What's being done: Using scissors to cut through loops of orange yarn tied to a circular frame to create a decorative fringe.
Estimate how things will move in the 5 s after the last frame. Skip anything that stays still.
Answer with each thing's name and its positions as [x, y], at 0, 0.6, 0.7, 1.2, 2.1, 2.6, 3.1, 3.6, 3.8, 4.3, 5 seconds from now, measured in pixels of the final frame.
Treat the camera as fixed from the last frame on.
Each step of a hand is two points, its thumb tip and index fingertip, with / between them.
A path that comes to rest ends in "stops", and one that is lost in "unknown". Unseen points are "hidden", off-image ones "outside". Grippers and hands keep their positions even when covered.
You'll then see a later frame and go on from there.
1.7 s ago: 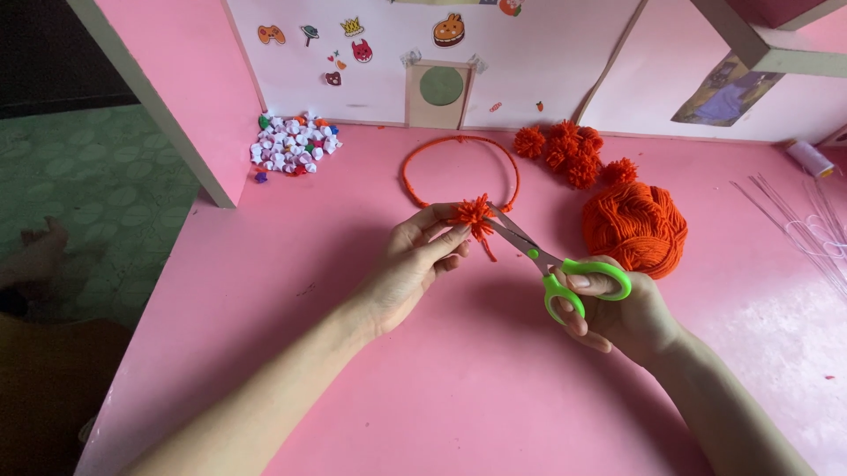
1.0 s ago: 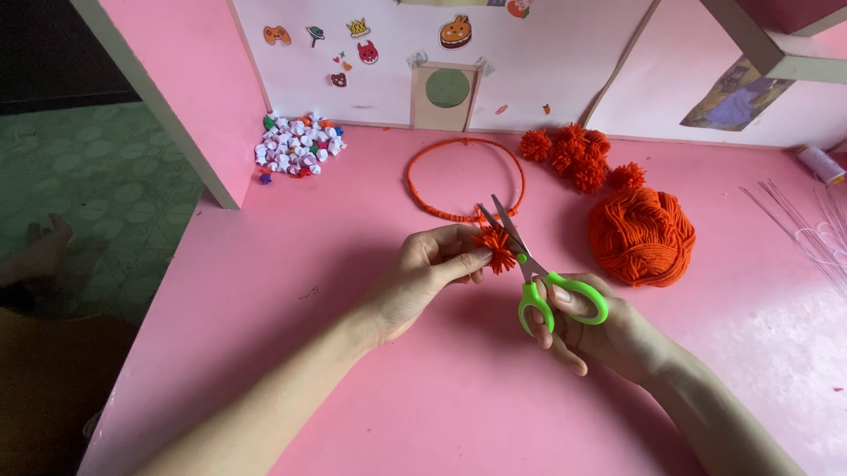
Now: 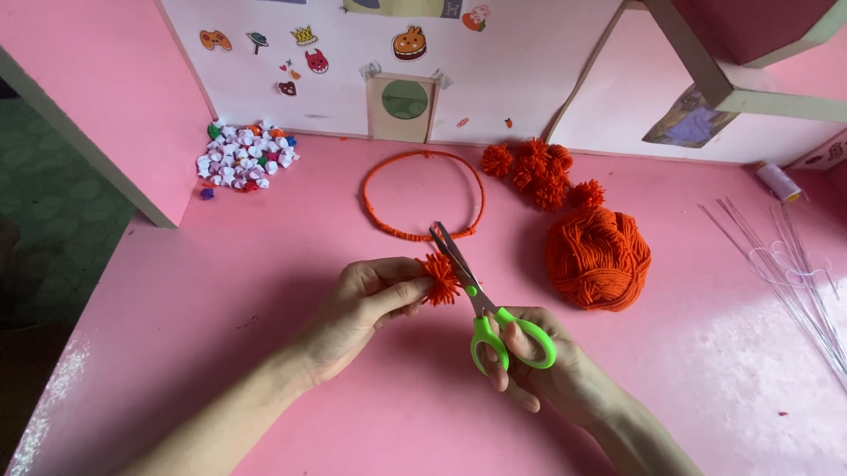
green-handled scissors: [475, 296] [530, 267] [533, 260] [498, 277] [491, 259] [491, 250] [500, 245] [497, 245] [496, 243] [503, 250] [511, 244]
orange yarn pom-pom: [439, 278] [426, 254] [425, 251] [435, 272] [437, 260] [432, 257] [438, 267] [431, 260] [432, 260] [437, 270] [443, 267]
left hand: [427, 287]/[445, 285] [408, 255]/[424, 264] [408, 253]/[425, 263] [425, 268]/[435, 263] [432, 276]/[441, 261] [419, 269]/[428, 264] [427, 276]/[432, 271] [438, 278]/[434, 267] [435, 270]/[437, 270] [435, 275]/[432, 282] [413, 256]/[425, 262]
right hand: [510, 329]/[496, 360] [540, 303]/[525, 334] [524, 303]/[517, 325] [430, 309]/[468, 260] [443, 272]/[450, 259] [435, 272]/[458, 240] [445, 265]/[463, 261] [440, 265]/[462, 260] [445, 264]/[464, 258] [445, 269]/[467, 267] [455, 265]/[475, 267]

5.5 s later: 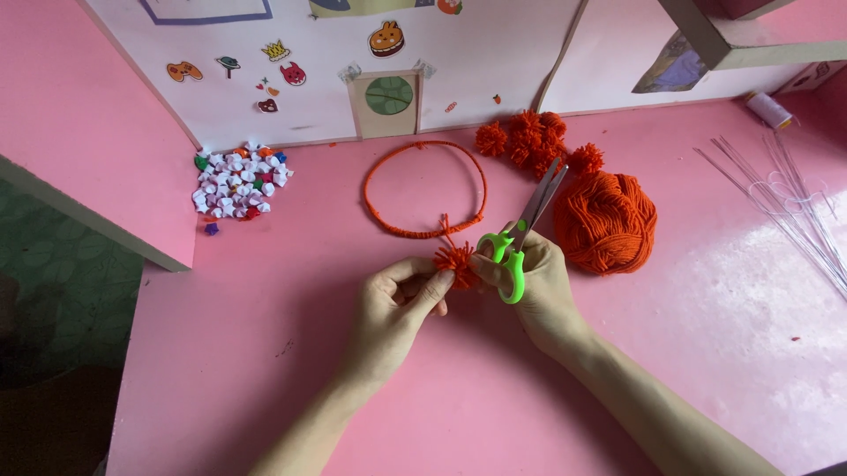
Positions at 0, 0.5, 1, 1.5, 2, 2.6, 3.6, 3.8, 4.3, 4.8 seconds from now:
green-handled scissors: [519, 234] [531, 219] [523, 234] [522, 233] [529, 221] [510, 247] [506, 252] [500, 246] [469, 205] [489, 179]
orange yarn pom-pom: [457, 264] [454, 260] [461, 269] [459, 267] [442, 258] [451, 266] [449, 270] [446, 261] [432, 212] [428, 207]
left hand: [452, 272]/[455, 280] [445, 267]/[449, 276] [451, 270]/[459, 274] [465, 280]/[456, 257] [437, 259]/[440, 251] [450, 266]/[451, 265] [438, 265]/[442, 269] [437, 256]/[441, 258] [426, 201]/[425, 205] [416, 199]/[418, 206]
right hand: [465, 262]/[488, 260] [483, 244]/[491, 241] [471, 260]/[490, 258] [469, 261]/[490, 258] [476, 250]/[492, 249] [457, 277]/[477, 263] [460, 277]/[479, 264] [455, 272]/[475, 258] [433, 219]/[457, 209] [446, 202]/[457, 192]

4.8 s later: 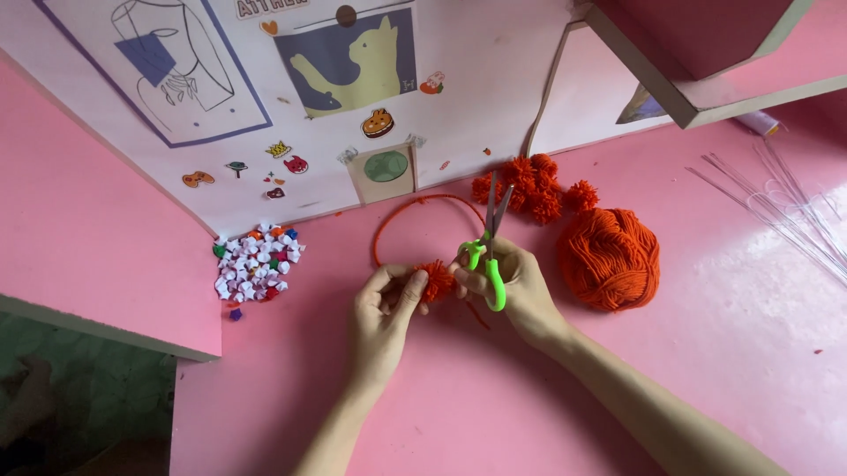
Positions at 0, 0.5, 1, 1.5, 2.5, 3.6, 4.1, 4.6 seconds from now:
green-handled scissors: [488, 246] [481, 257] [490, 255] [483, 255] [453, 270] [448, 280] [488, 254] [483, 266]
orange yarn pom-pom: [435, 280] [438, 280] [439, 276] [440, 276] [393, 258] [392, 260] [410, 264] [440, 277]
left hand: [423, 275]/[426, 279] [422, 276]/[428, 282] [432, 285]/[436, 285] [431, 283]/[436, 281] [394, 268]/[400, 270] [395, 268]/[399, 267] [410, 273]/[412, 271] [434, 284]/[439, 271]
right hand: [451, 274]/[460, 261] [453, 283]/[463, 270] [456, 279]/[469, 267] [452, 278]/[461, 259] [444, 298]/[475, 284] [435, 306]/[474, 298] [456, 268]/[477, 260] [452, 280]/[469, 270]

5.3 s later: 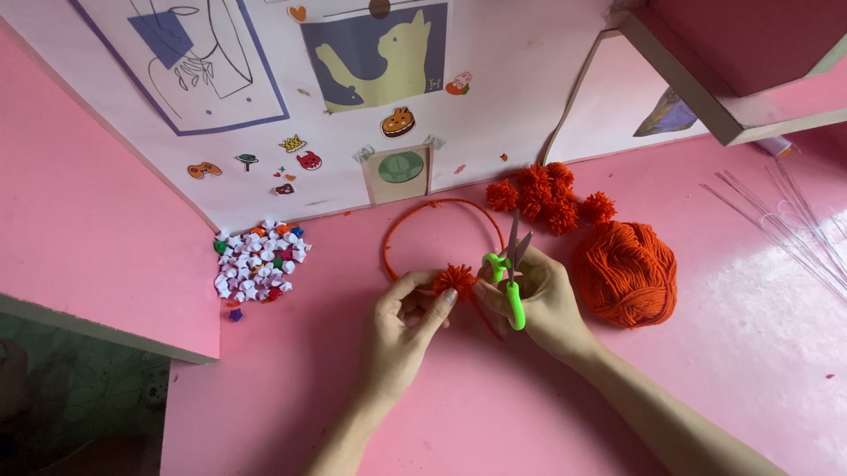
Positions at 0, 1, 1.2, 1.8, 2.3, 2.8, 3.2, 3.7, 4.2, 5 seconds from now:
green-handled scissors: [510, 274] [502, 286] [504, 287] [494, 278] [510, 262] [506, 267] [512, 264] [529, 242] [507, 268] [511, 262]
orange yarn pom-pom: [455, 282] [457, 284] [454, 282] [460, 288] [468, 291] [463, 293] [464, 290] [463, 289] [464, 290] [477, 296]
left hand: [453, 293]/[456, 282] [466, 299]/[466, 282] [456, 296]/[459, 280] [457, 304]/[460, 286] [454, 295]/[456, 275] [461, 301]/[470, 291] [459, 297]/[463, 301] [452, 293]/[457, 298] [453, 294]/[455, 303] [471, 295]/[465, 286]
right hand: [476, 285]/[493, 277] [470, 294]/[489, 285] [469, 298]/[492, 286] [465, 301]/[482, 284] [475, 283]/[491, 280] [474, 287]/[487, 278] [478, 281]/[490, 273] [488, 264]/[497, 259] [473, 289]/[488, 281] [482, 291]/[495, 274]

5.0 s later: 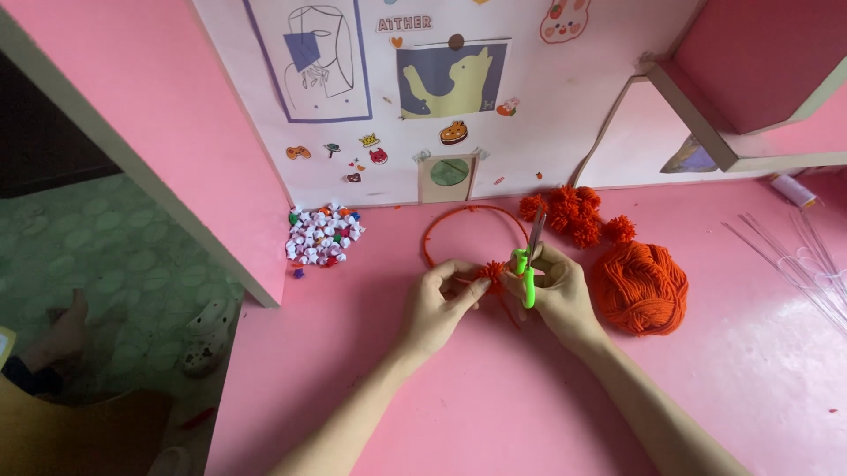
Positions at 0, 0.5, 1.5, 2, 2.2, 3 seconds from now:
green-handled scissors: [528, 262] [532, 272] [539, 266] [545, 261] stops
orange yarn pom-pom: [494, 275] [494, 303] [489, 303] [478, 305] [438, 342] [438, 342]
left hand: [490, 282]/[485, 278] [474, 280]/[479, 269] [476, 291]/[473, 279] [458, 289]/[449, 257] [386, 271]/[375, 239] [387, 265]/[389, 243]
right hand: [499, 283]/[513, 271] [504, 294]/[520, 284] [508, 289]/[523, 289] [514, 283]/[525, 284] stops

